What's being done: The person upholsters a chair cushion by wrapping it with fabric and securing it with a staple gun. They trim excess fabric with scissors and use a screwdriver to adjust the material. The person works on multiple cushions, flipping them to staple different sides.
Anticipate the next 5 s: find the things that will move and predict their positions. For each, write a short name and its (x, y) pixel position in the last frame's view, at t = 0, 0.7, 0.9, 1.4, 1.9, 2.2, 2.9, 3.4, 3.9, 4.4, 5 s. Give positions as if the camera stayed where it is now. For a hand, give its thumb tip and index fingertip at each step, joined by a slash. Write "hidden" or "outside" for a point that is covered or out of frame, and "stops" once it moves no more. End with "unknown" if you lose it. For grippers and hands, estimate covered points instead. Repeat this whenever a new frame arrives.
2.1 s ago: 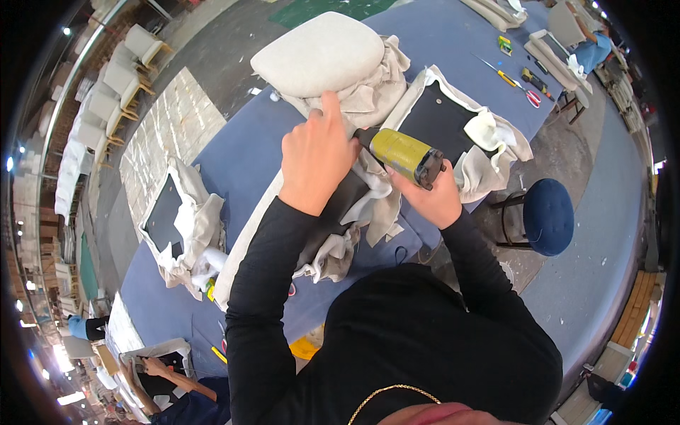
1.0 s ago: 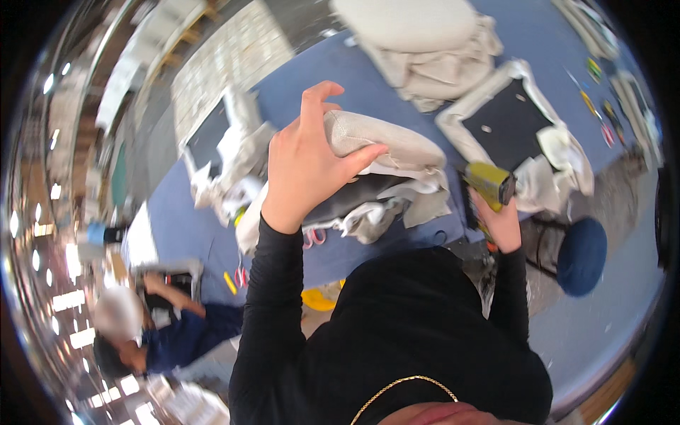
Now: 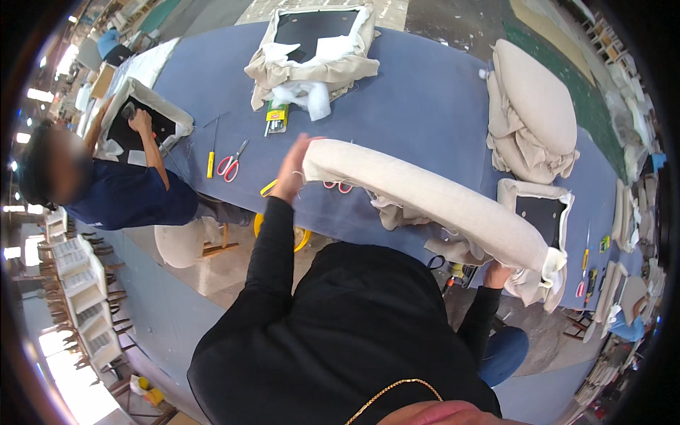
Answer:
beige fabric-covered seat cushion with black base: (430, 202) (447, 182) (463, 190) (444, 225) (448, 203) (434, 179) (437, 177) (441, 185) (448, 186) stops
scissors with red and white handles: (338, 185) (338, 185) (338, 185) (333, 171) (344, 153) (419, 272) (438, 243) (447, 242) (447, 241) (442, 246) (426, 251)
left hand: (305, 135)/(324, 139) (458, 127)/(450, 122) (478, 150)/(469, 138) (340, 181)/(327, 178) (345, 167)/(340, 171) (417, 311)/(419, 297) (436, 269)/(434, 263) (441, 268)/(444, 259) (432, 263)/(434, 253) (437, 275)/(429, 266) (426, 283)/(415, 281)
right hand: (496, 247)/(508, 237) (484, 199)/(502, 176) (477, 192)/(507, 178) (521, 238)/(523, 207) (504, 205)/(494, 179) (504, 167)/(488, 143) (506, 169)/(490, 140) (509, 197)/(488, 170) (507, 207)/(490, 185) (499, 213)/(486, 175) (482, 217)/(477, 202)

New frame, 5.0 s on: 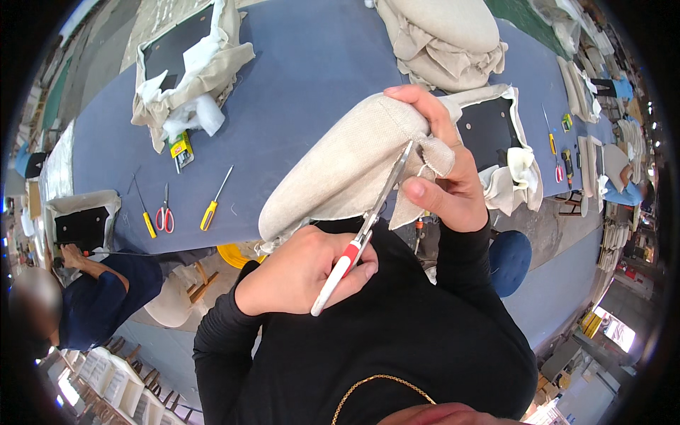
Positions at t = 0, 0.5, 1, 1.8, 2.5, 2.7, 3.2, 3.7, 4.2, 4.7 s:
beige fabric-covered seat cushion with black base: (345, 170) (356, 192) (317, 230) (292, 204) (352, 187) (363, 186) (339, 194) (318, 197) (307, 180) (307, 176)
scissors with red and white handles: (363, 234) (249, 150) (212, 221) hidden hidden hidden hidden hidden hidden hidden
left hand: (370, 276)/(359, 275) (255, 167)/(244, 162) (295, 179)/(290, 163) (292, 175)/(266, 144) (364, 167)/(341, 128) (380, 187)/(354, 178) (343, 193)/(328, 204) (312, 180)/(295, 186) (296, 175)/(281, 188) (306, 166)/(288, 168)
right hand: (401, 192)/(393, 170) (503, 187)/(475, 191) (343, 148)/(345, 135) (311, 160)/(297, 106) (389, 157)/(362, 103) (390, 138)/(355, 98) (342, 161)/(326, 132) (308, 156)/(281, 120) (298, 158)/(282, 106) (310, 144)/(282, 120)

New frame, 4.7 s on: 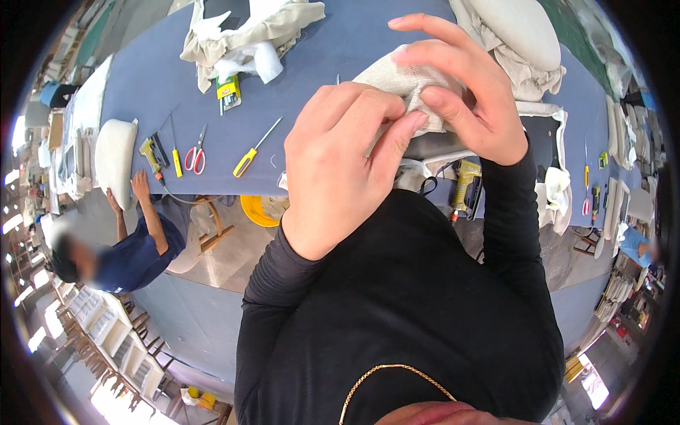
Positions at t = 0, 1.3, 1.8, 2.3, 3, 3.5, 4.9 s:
beige fabric-covered seat cushion with black base: (409, 122) (406, 116) (407, 113) (394, 128) (362, 124) (392, 116) (415, 138)
yellow pneumatic staple gun: (466, 185) (466, 185) (466, 185) (466, 185) (466, 177) (481, 153) (453, 188)
left hand: (407, 114)/(392, 109) (395, 115)/(380, 116) (396, 109)/(381, 110) (401, 119)/(378, 61) (291, 81)/(264, 50) (388, 66)/(359, 15) (419, 112)/(438, 95)
right hand: (421, 93)/(401, 61) (414, 101)/(387, 42) (421, 92)/(398, 39) (433, 100)/(399, 55) (451, 192)/(470, 178) (486, 160)/(452, 138) (438, 172)/(408, 193)

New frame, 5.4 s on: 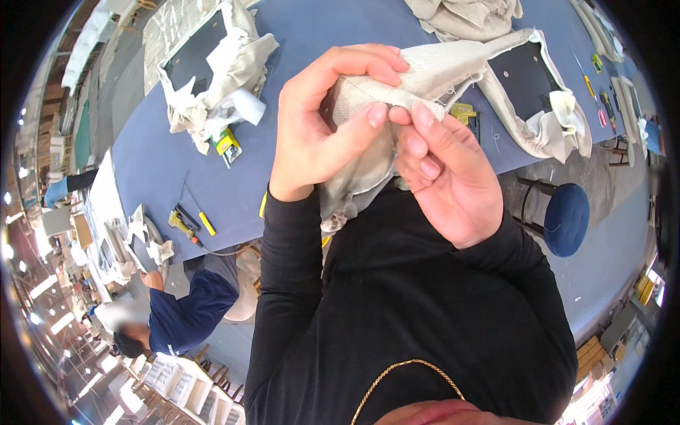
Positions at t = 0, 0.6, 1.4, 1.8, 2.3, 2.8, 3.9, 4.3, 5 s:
beige fabric-covered seat cushion with black base: (388, 122) (396, 160) (382, 149) (386, 142) (361, 141) (365, 122) (328, 140) (323, 146) (331, 129)
yellow pneumatic staple gun: (463, 115) (463, 115) (463, 115) (463, 115) (463, 115) (463, 115) (463, 115) (450, 127) (298, 175)
left hand: (383, 110)/(390, 77) (396, 161)/(415, 128) (376, 113)/(335, 113) (370, 108)/(346, 115) (343, 96)/(331, 103) (334, 91)/(323, 89) (242, 136)/(218, 124) (251, 147)/(216, 127) (288, 100)/(255, 56)
right hand: (433, 102)/(389, 117) (486, 134)/(456, 115) (362, 76)/(341, 78) (357, 76)/(342, 80) (324, 73)/(294, 53) (333, 69)/(316, 34) (425, 99)/(428, 78) (448, 148)/(452, 122) (424, 129)/(385, 128)

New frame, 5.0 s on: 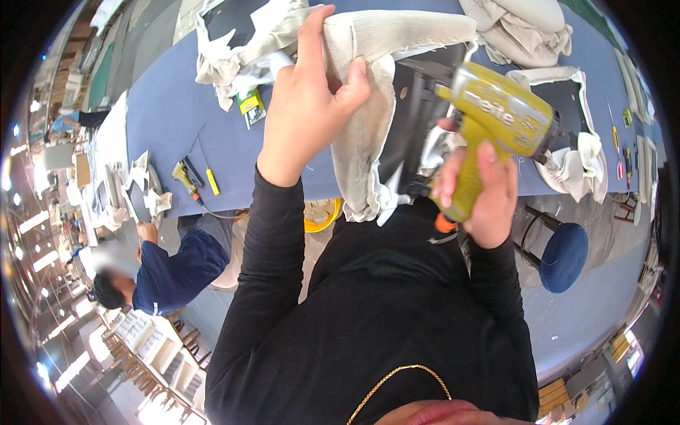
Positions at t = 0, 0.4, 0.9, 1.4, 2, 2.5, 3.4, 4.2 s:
beige fabric-covered seat cushion with black base: (393, 106) (385, 104) (387, 102) (411, 99) (498, 110) (541, 160) (528, 174) (470, 192)
yellow pneumatic staple gun: (483, 127) (443, 117) (446, 115) (507, 140) (499, 133) stops
left hand: (356, 66)/(332, 11) (358, 74)/(328, 14) (358, 77)/(332, 18) (386, 111)/(369, 40) (507, 150)/(515, 119) (548, 196)/(582, 166) (526, 258)/(552, 241) (405, 146)/(409, 155)
right hand: (490, 133)/(443, 122) (432, 130)/(396, 135) (428, 133)/(395, 137) (502, 145)/(498, 157) (510, 129)/(521, 117) (572, 147)/(544, 106) (568, 180)/(544, 131) (558, 141)/(559, 124)

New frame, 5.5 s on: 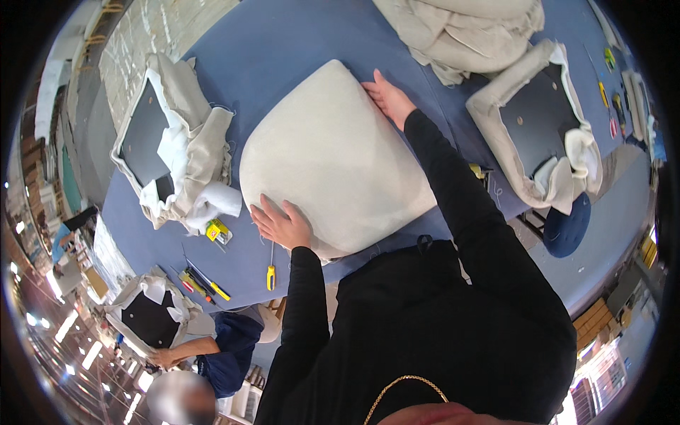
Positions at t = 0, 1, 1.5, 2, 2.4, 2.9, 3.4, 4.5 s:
beige fabric-covered seat cushion with black base: (331, 165) (331, 280) (307, 326) (323, 332) (333, 352) (355, 330) (333, 281) (329, 267)
yellow pneumatic staple gun: (478, 173) (478, 173) (462, 168) (439, 324) (453, 310) (488, 310) (472, 269) (472, 296)
left hand: (285, 202)/(261, 197) (300, 272)/(288, 194) (261, 323)/(205, 274) (293, 292)/(371, 242) (354, 345)/(402, 272) (370, 312)/(385, 262) (299, 229)/(305, 169) (272, 157)/(295, 122)
right hand: (377, 72)/(365, 88) (361, 325)/(338, 291) (450, 182)/(465, 163) (421, 307)/(436, 285) (425, 295)/(438, 273) (457, 297)/(469, 278) (441, 266)/(452, 242) (444, 275)/(478, 254)

